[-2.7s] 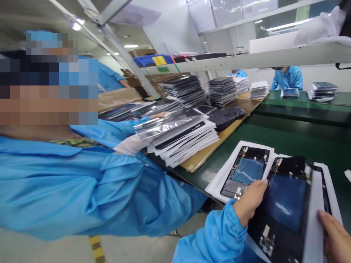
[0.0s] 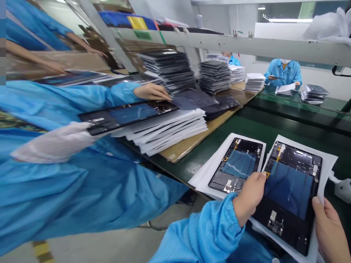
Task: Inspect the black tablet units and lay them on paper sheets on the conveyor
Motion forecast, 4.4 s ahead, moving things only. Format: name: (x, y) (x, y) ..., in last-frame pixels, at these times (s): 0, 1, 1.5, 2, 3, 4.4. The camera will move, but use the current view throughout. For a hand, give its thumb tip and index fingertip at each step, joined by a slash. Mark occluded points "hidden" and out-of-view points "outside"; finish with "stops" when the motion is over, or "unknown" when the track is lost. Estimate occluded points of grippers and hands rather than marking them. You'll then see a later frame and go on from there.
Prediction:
black tablet unit: (288, 194) (233, 164) (231, 165) stops
black tablet unit: hidden (289, 198) (289, 198) (289, 197) (290, 193) (294, 188)
white paper sheet: (324, 183) (253, 176) (250, 176) (254, 165) stops
white paper sheet: hidden (262, 194) (262, 194) (262, 194) (316, 198) (322, 189)
left hand: (266, 172)/(268, 182) (220, 154)/(222, 160) (218, 154)/(219, 162) (260, 169)/(260, 171) (270, 184)/(267, 183) unknown

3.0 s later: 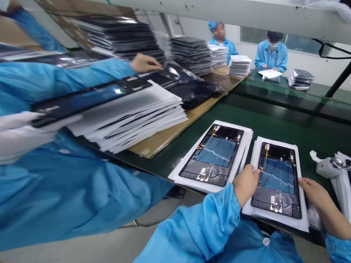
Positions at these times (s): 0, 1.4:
white paper sheet: (301, 179) (306, 170)

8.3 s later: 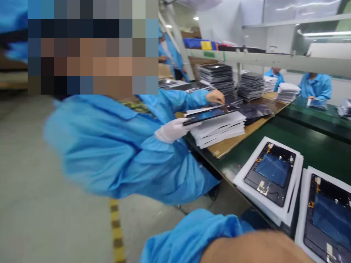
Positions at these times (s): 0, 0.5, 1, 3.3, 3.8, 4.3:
black tablet unit: (331, 221) (331, 221) (331, 216) (291, 184) (275, 179) (258, 174)
white paper sheet: (303, 212) (303, 212) (303, 212) (327, 187) (297, 188) (271, 189)

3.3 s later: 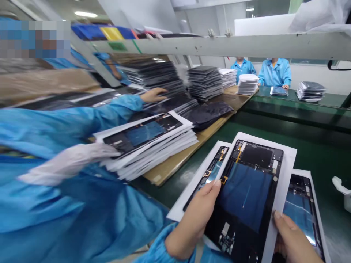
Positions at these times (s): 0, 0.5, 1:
black tablet unit: (246, 197) (224, 200) (197, 203)
white paper sheet: (282, 190) (253, 199) (226, 208)

